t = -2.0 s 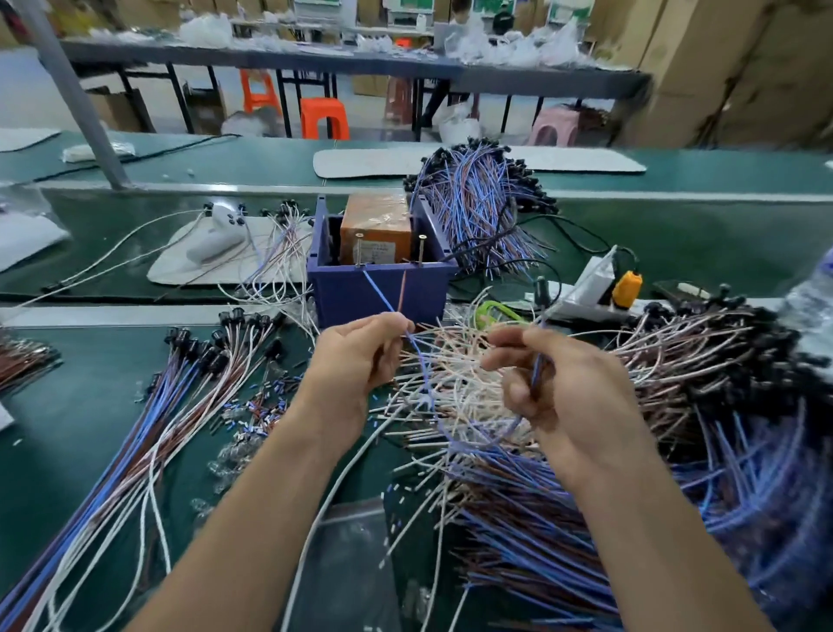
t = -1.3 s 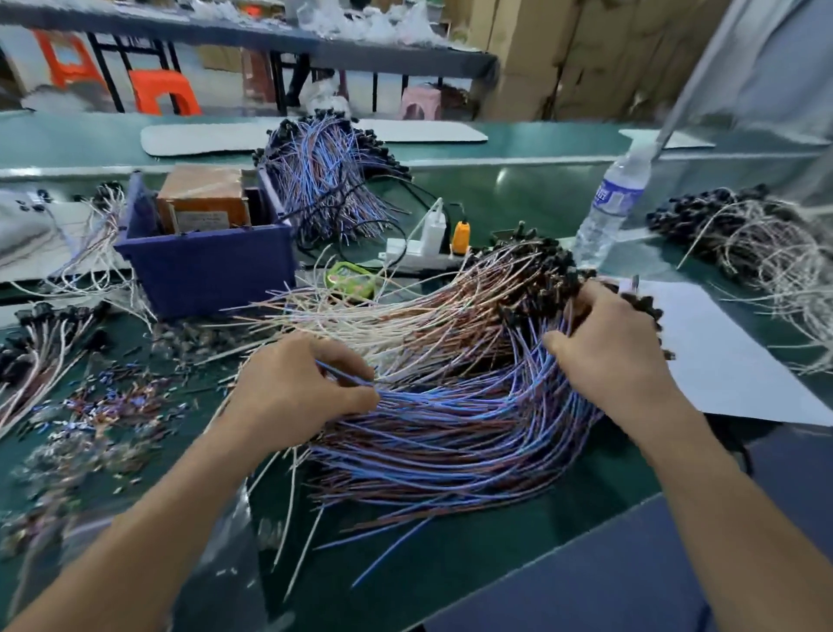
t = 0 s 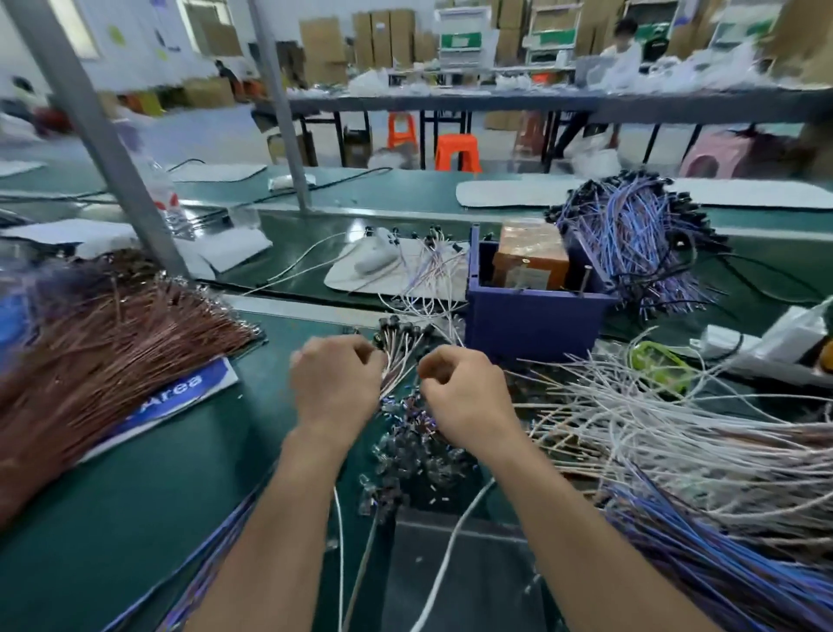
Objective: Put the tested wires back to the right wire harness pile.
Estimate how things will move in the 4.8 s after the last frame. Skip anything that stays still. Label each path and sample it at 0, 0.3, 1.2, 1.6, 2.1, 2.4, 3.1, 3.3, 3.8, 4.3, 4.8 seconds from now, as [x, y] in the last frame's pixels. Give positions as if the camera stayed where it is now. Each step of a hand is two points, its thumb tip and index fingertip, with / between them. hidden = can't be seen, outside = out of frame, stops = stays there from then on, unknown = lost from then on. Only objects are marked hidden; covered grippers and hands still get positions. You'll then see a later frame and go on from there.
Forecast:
white and brown wire pair with black connector: hidden hidden hidden hidden hidden hidden [462, 367] [499, 366] [545, 380] [557, 349] [549, 383]
left hand: [379, 347]/[375, 350] [379, 358]/[374, 350] [370, 350]/[366, 369] [363, 353]/[366, 361] [377, 356]/[372, 364] [362, 330]/[362, 354] [466, 382]/[478, 366] [463, 394]/[476, 388] [431, 369]/[427, 365] [411, 346]/[423, 346] [488, 372]/[516, 372]
right hand: [427, 378]/[415, 376] [429, 391]/[414, 389] [435, 396]/[417, 384] [438, 397]/[422, 394] [438, 399]/[422, 397] [436, 399]/[423, 395] [514, 322]/[507, 318] [605, 294]/[590, 280] [652, 314]/[644, 319] [647, 328]/[639, 333] [500, 383]/[503, 410]

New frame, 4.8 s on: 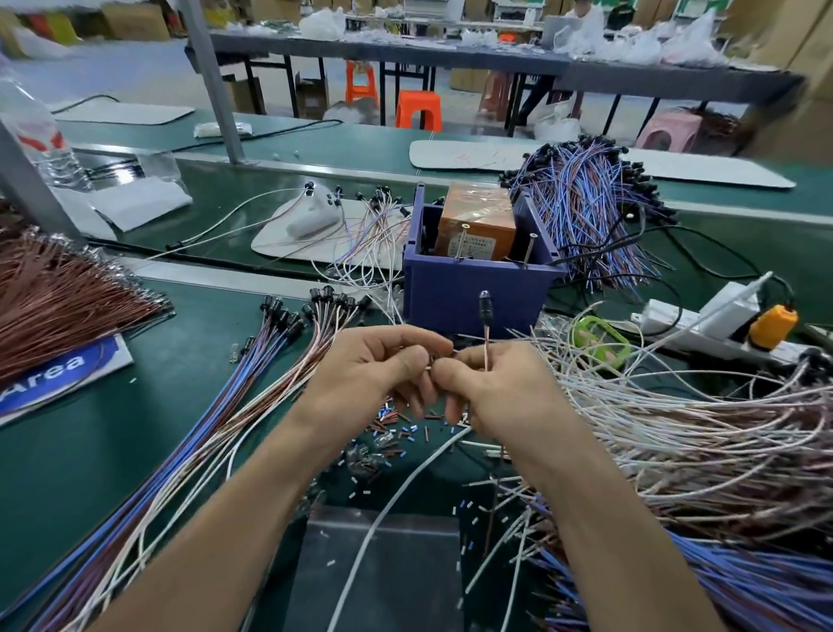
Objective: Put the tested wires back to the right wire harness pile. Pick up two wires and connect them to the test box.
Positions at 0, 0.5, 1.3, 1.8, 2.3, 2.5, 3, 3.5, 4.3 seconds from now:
white and brown wire pair with black connector: [484, 365] [535, 387] [495, 376] [507, 370] [465, 366] [462, 356] [466, 341] [405, 377] [432, 372]
left hand: [420, 352]/[449, 353] [485, 423]/[501, 402] [392, 366]/[415, 345] [440, 392]/[456, 358] [416, 326]/[428, 325] [420, 311]/[435, 319] [419, 289]/[433, 295] [396, 289]/[411, 292] [444, 274]/[450, 280]
right hand: [432, 365]/[432, 396] [566, 293]/[546, 305] [548, 299]/[530, 312] [589, 299]/[571, 306] [501, 318]/[476, 340] [505, 316]/[488, 353] [484, 339]/[485, 352] [589, 310]/[580, 326] [551, 286]/[550, 294]

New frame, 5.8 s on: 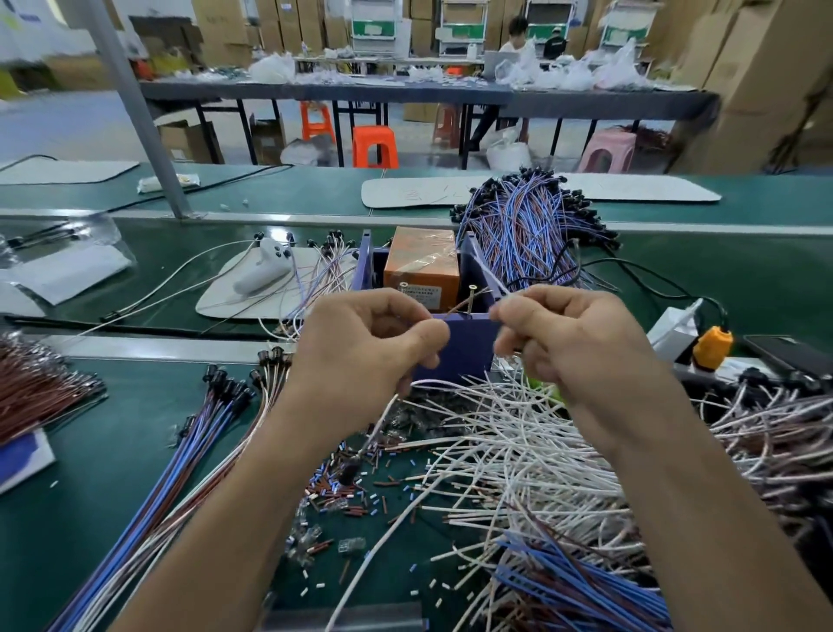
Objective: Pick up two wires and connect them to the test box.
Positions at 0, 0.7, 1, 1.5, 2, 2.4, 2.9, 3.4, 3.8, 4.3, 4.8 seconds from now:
white and brown wire pair with black connector: [389, 410] [482, 395] [493, 418] [409, 487] [463, 489] [651, 508] [680, 520] [646, 456] hidden hidden hidden
left hand: [443, 329]/[439, 330] [431, 450]/[452, 420] [443, 463]/[456, 461] [407, 495]/[412, 486] [311, 459]/[314, 424] [405, 454]/[415, 442] [462, 487]/[475, 471] [465, 466]/[469, 449] [425, 441]/[430, 431] [203, 421]/[216, 403] [244, 402]/[252, 408]
right hand: [499, 310]/[495, 321] [549, 322]/[548, 329] [564, 345]/[566, 358] [470, 472]/[472, 439] [600, 526]/[598, 551] outside outside outside/[823, 396] [575, 449]/[545, 442] [335, 423]/[310, 432] [267, 387]/[305, 390]

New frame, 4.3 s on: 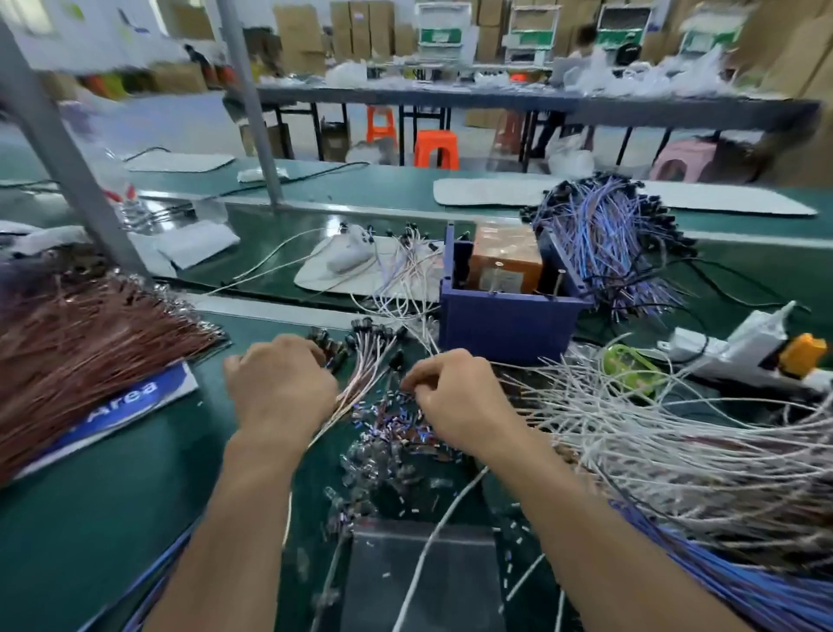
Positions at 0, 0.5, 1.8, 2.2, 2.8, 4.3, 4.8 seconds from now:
white and brown wire pair with black connector: hidden hidden [489, 392] [505, 406] [494, 402] [510, 348] [504, 371]
left hand: [314, 368]/[322, 355] [344, 358]/[348, 365] [459, 397]/[467, 389] [475, 414]/[486, 405] [473, 400]/[478, 378] [441, 371]/[436, 343] [445, 384]/[452, 361]
right hand: [424, 381]/[401, 387] [361, 348]/[391, 356] [543, 368]/[523, 381] [619, 351]/[609, 402] [518, 394]/[512, 396] [588, 377]/[582, 382] [576, 382]/[564, 391]

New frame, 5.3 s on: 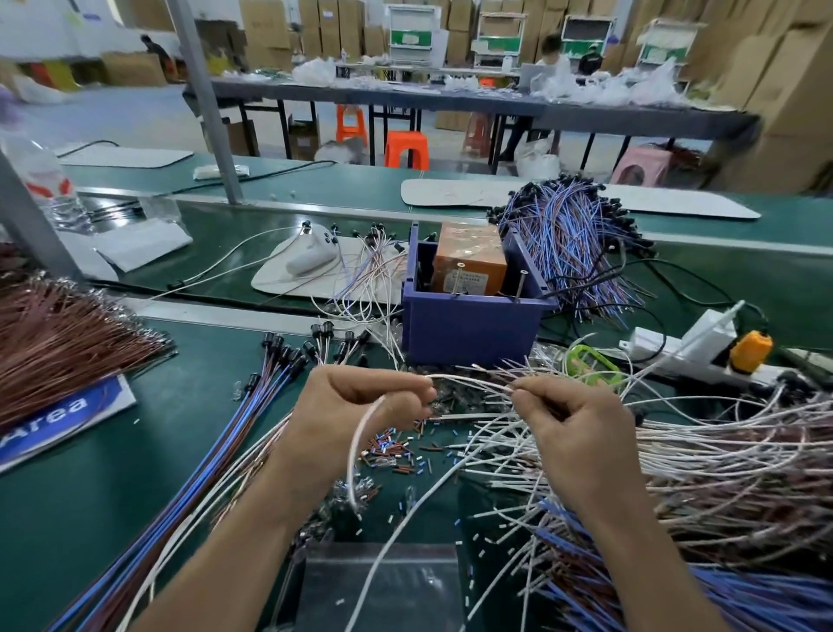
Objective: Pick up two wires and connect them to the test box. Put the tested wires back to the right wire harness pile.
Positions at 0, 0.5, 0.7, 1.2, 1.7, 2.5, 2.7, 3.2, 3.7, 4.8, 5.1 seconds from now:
white and brown wire pair with black connector: [449, 378] [430, 370] [424, 402] [458, 380] [460, 370] [457, 369] [457, 370] [468, 375] [444, 397] [729, 428] [724, 437]
left hand: [423, 408]/[428, 378] [347, 329]/[368, 337] [331, 330]/[360, 337] [438, 302]/[454, 311] [418, 302]/[423, 311] [431, 302]/[442, 312] [427, 304]/[439, 310] [418, 288]/[423, 300] [370, 295]/[372, 309] [665, 422]/[683, 421] [617, 421]/[622, 408]
right hand: [511, 395]/[507, 383] [504, 393]/[495, 402] [563, 351]/[552, 361] [585, 268]/[571, 270] [574, 272]/[586, 276] [564, 288]/[570, 296] [566, 288]/[572, 297] [581, 336]/[598, 342] [526, 418]/[535, 432] outside outside

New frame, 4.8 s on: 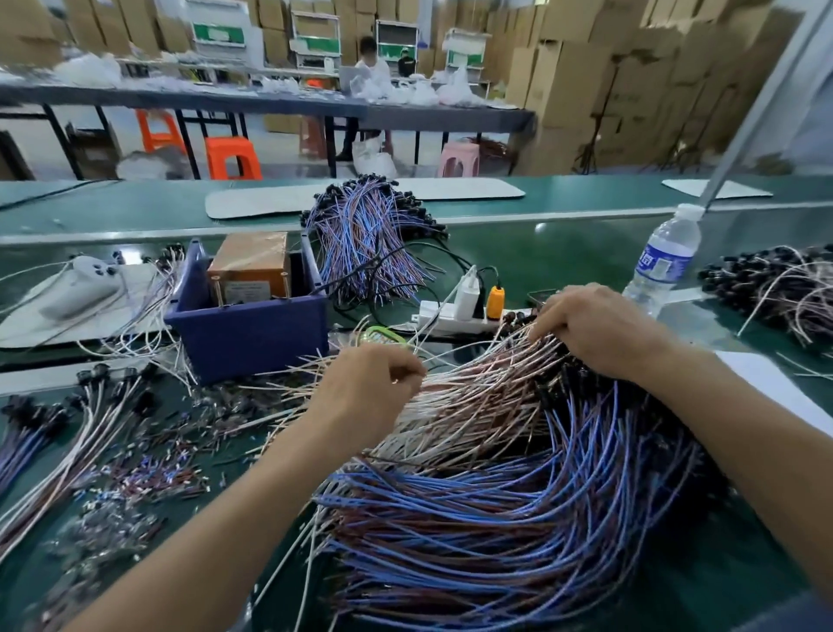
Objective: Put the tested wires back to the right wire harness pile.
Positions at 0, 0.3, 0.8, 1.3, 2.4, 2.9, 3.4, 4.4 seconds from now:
white and brown wire pair with black connector: hidden hidden hidden hidden [168, 395] [224, 406] [260, 386] [250, 393]
left hand: [417, 375]/[429, 370] [383, 384]/[387, 373] [289, 391]/[303, 384] [38, 426]/[71, 410] [160, 395]/[180, 391] [215, 422]/[232, 419] [113, 471]/[131, 479] [223, 432]/[230, 413]
right hand: [556, 322]/[523, 336] [569, 334]/[525, 334] [332, 393]/[307, 400] [171, 394]/[127, 406] [180, 385]/[169, 390] [247, 366]/[227, 378] [384, 325]/[367, 325] [316, 344]/[312, 344]

